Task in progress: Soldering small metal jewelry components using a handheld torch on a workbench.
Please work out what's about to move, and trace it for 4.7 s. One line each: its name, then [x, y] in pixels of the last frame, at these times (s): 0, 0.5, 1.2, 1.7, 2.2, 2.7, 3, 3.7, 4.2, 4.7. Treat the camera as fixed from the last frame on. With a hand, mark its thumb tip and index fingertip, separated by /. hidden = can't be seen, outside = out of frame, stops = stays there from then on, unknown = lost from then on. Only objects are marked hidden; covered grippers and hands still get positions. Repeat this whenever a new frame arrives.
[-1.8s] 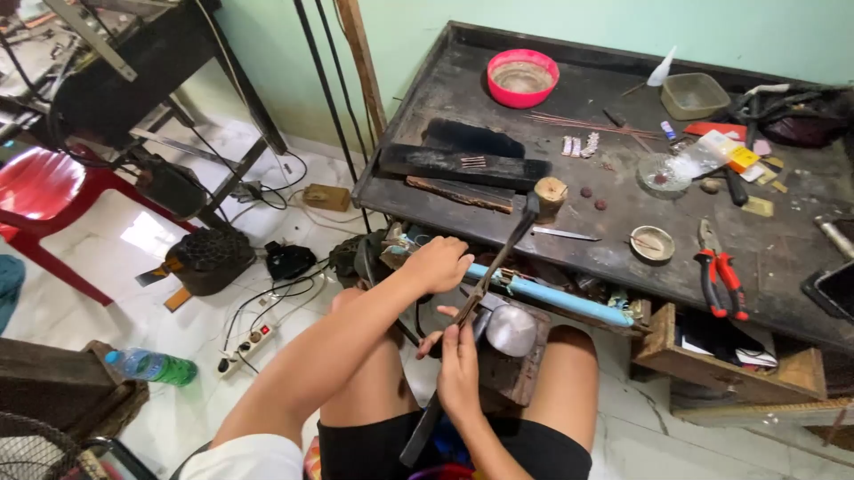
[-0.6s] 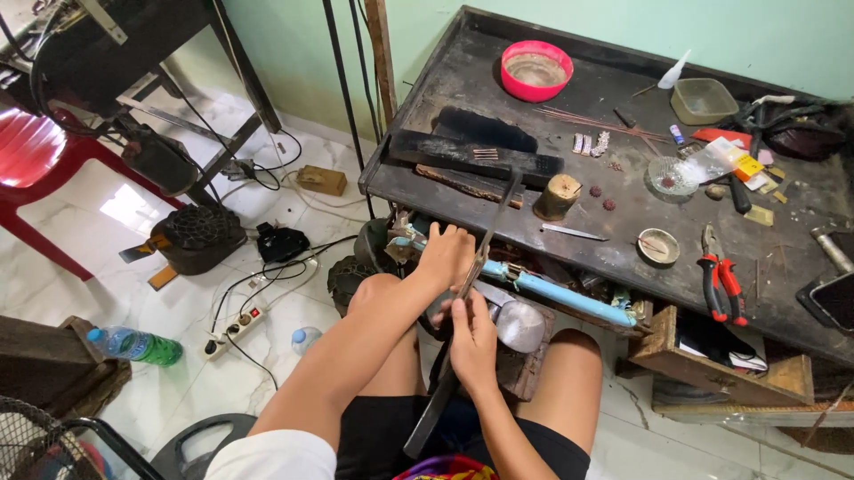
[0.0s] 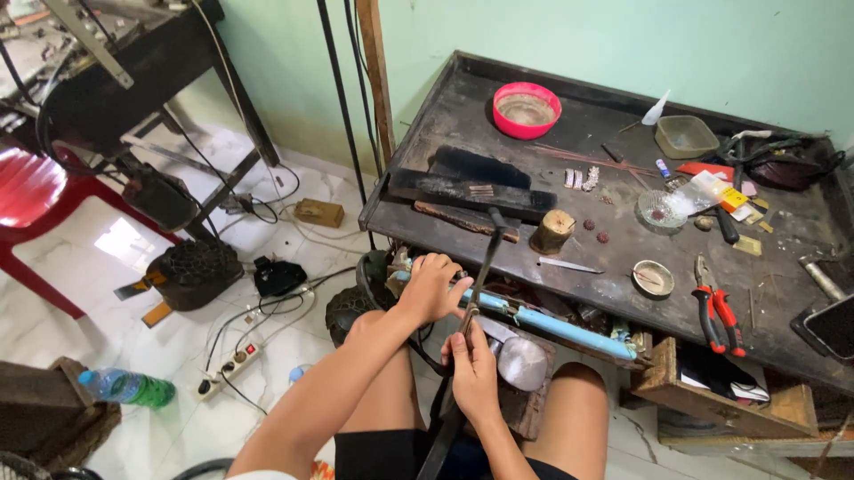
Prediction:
metal gas torch with hose: [472, 304] [473, 291] [469, 289] [470, 287] [468, 285] [472, 282] [470, 275] [458, 271] [443, 258] [458, 260]
green lighter: hidden [448, 249] [472, 236] [461, 248] [458, 252] [482, 282] stops
left hand: [469, 281]/[460, 272] [447, 218]/[456, 249] [475, 213]/[468, 241] [451, 240]/[453, 272] [471, 239]/[453, 272] [281, 316]/[276, 314] [295, 314]/[284, 310] [392, 310]/[391, 307] [439, 273]/[431, 252] [458, 276]/[452, 256]
right hand: [458, 332]/[451, 310] [457, 330]/[482, 294] [451, 328]/[481, 290] [457, 318]/[481, 281] [454, 317]/[481, 278] [462, 309]/[486, 267] [460, 306]/[480, 264] [449, 300]/[466, 256] [457, 309]/[454, 281] [466, 308]/[459, 277]

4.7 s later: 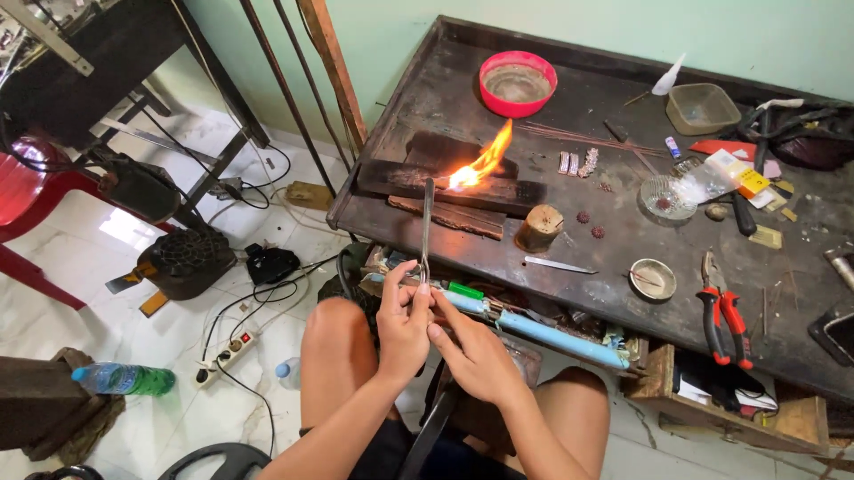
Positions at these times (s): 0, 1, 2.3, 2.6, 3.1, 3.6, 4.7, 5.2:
metal gas torch with hose: [424, 269] [412, 260] [411, 255] [408, 253] [406, 254] [408, 255] [410, 260] [414, 260]
left hand: [424, 288]/[419, 264] [406, 284]/[405, 259] [406, 282]/[408, 256] [404, 279]/[403, 252] [403, 281]/[401, 252] [404, 283]/[400, 254] [401, 288]/[389, 264] [296, 318]/[286, 307]
right hand: [429, 327]/[428, 288] [376, 336]/[394, 265] [381, 326]/[393, 258] [381, 322]/[391, 254] [378, 323]/[389, 249] [381, 331]/[392, 260] [407, 271]/[411, 296] [411, 272]/[421, 295]

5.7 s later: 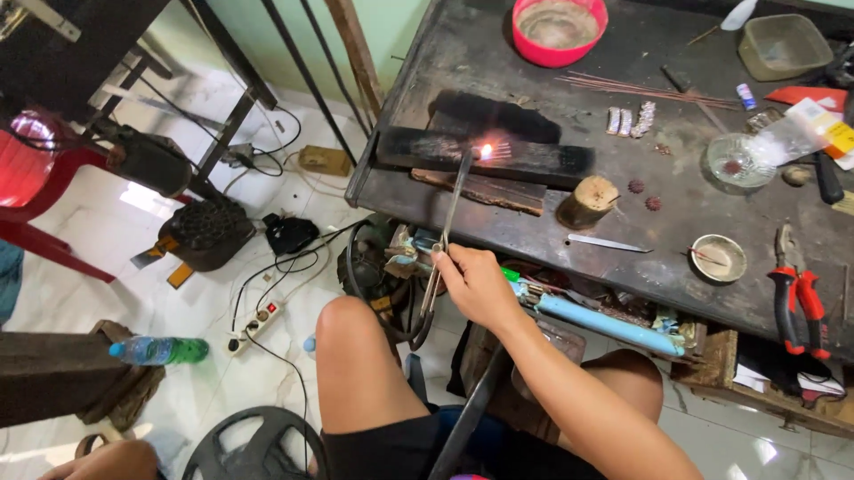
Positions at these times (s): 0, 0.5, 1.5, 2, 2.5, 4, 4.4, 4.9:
black standing fan: [254, 451] [254, 451] [227, 479] [202, 464] [203, 448] stops
left hand: [223, 393]/[213, 382] [236, 429]/[225, 421] outside [188, 448]/[156, 448] [396, 287]/[379, 256] [423, 280]/[422, 247] stops

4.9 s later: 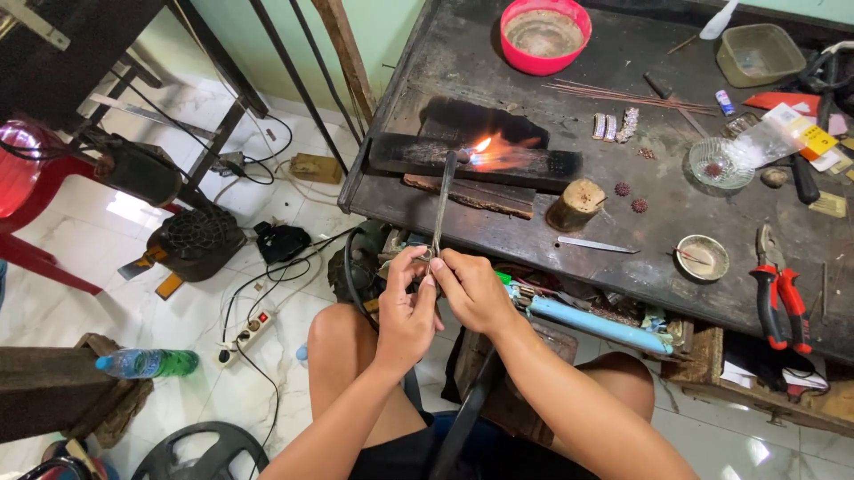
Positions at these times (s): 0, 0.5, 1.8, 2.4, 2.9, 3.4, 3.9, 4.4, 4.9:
metal gas torch with hose: [435, 245] [434, 244] [434, 244] [407, 228] [413, 225] stops
left hand: [423, 283]/[422, 250] [422, 282]/[421, 249] [422, 279]/[422, 246] [393, 261]/[395, 227] [400, 257]/[399, 223] stops
right hand: [436, 262]/[443, 285] [435, 262]/[443, 284] [435, 258]/[441, 282] [409, 242]/[410, 266] [419, 234]/[420, 265] [418, 237]/[419, 266] stops

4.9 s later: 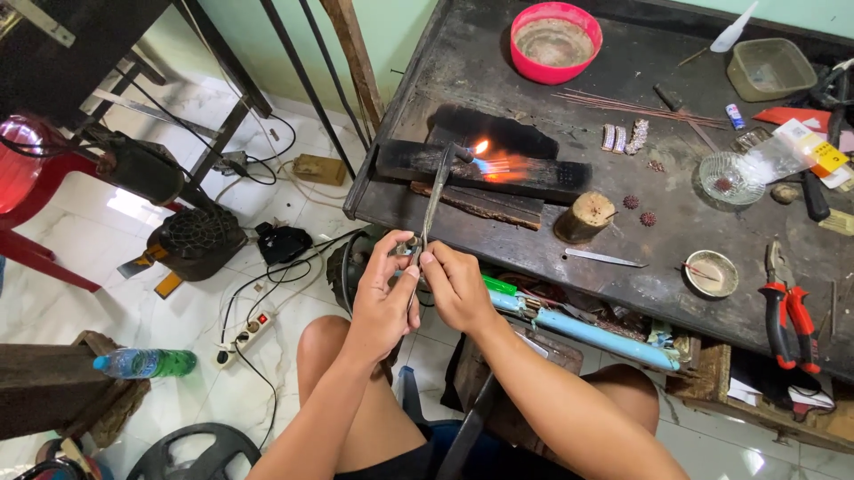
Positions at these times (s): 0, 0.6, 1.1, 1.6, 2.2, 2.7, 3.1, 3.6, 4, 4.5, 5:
metal gas torch with hose: [423, 241] [424, 240] [424, 241] [419, 242] [417, 241] [416, 235] [415, 231] stops
left hand: [407, 270]/[409, 236] [408, 271]/[408, 236] [408, 271]/[409, 238] [405, 272]/[405, 240] [405, 273]/[402, 240] [404, 264]/[401, 230] [405, 256]/[401, 225] stops
right hand: [426, 252]/[426, 276] [427, 253]/[425, 276] [426, 254]/[424, 274] [422, 255]/[420, 276] [421, 254]/[417, 274] [420, 251]/[410, 263] [411, 256]/[402, 250] [401, 268]/[401, 246] stops

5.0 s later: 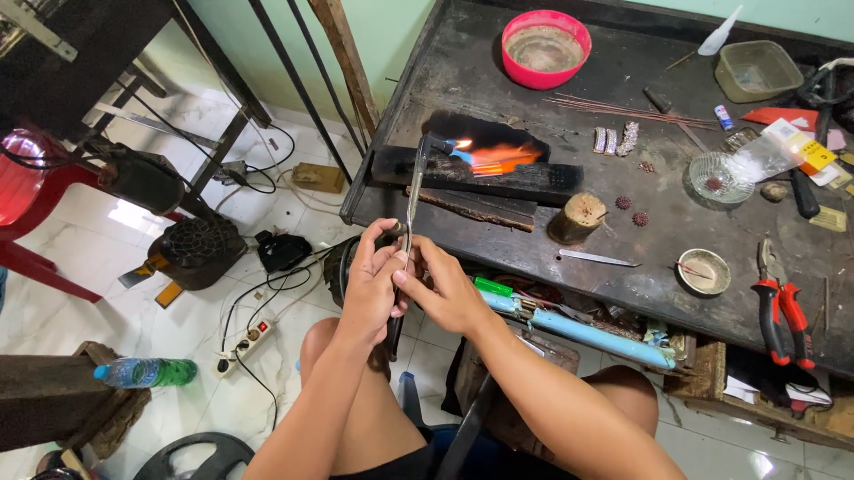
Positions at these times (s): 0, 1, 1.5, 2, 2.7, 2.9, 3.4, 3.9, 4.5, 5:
metal gas torch with hose: [408, 231] [395, 230] [392, 224] [392, 226] [398, 227] [401, 226] [406, 228] [406, 232] stops
left hand: [400, 254]/[395, 225] [389, 248]/[383, 215] [383, 241]/[377, 207] [387, 245]/[378, 210] [391, 250]/[383, 215] stops
right hand: [394, 275]/[396, 247] [390, 280]/[392, 242] [381, 310]/[387, 232] [379, 314]/[388, 229] [383, 304]/[392, 234] [383, 302]/[392, 235] [387, 299]/[397, 236] [392, 297]/[400, 233] [383, 303]/[390, 237] [384, 302]/[392, 234]

